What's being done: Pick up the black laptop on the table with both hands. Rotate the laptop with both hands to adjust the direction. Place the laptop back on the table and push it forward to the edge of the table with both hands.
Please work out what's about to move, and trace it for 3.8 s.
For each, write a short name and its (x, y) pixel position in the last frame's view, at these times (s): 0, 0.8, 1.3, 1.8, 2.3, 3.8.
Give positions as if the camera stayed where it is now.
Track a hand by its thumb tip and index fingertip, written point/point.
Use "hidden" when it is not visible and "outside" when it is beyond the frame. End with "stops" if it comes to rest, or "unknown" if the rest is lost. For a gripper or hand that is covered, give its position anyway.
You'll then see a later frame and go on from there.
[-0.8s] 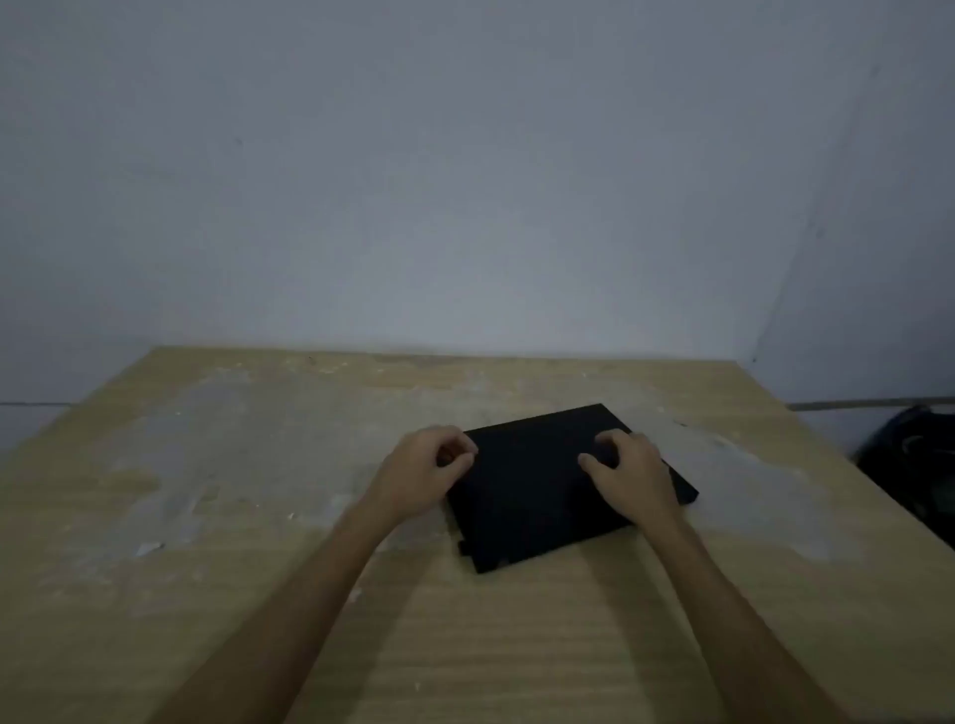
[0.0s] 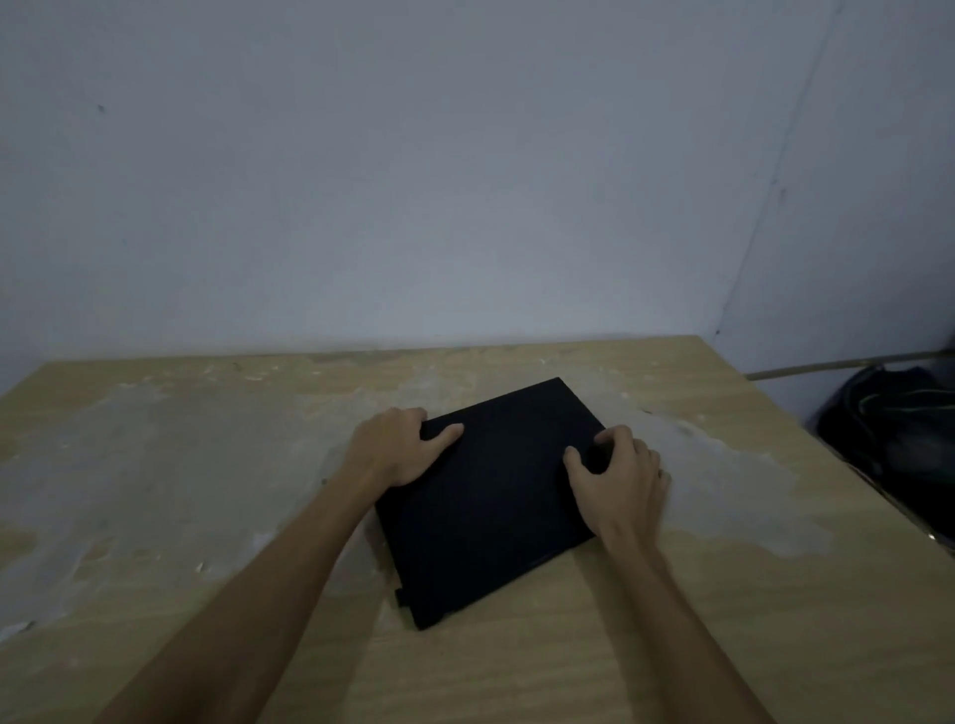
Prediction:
black laptop: (504, 493) (418, 426) (388, 402) (372, 402) (347, 420) (382, 397)
left hand: (460, 423)/(420, 442) (338, 368)/(321, 435) (304, 372)/(321, 391) (232, 300)/(238, 335) (199, 284)/(227, 355) (291, 346)/(275, 393)
right hand: (571, 450)/(595, 447) (479, 418)/(494, 406) (462, 337)/(452, 356) (395, 289)/(437, 337) (320, 296)/(383, 311) (466, 353)/(478, 396)

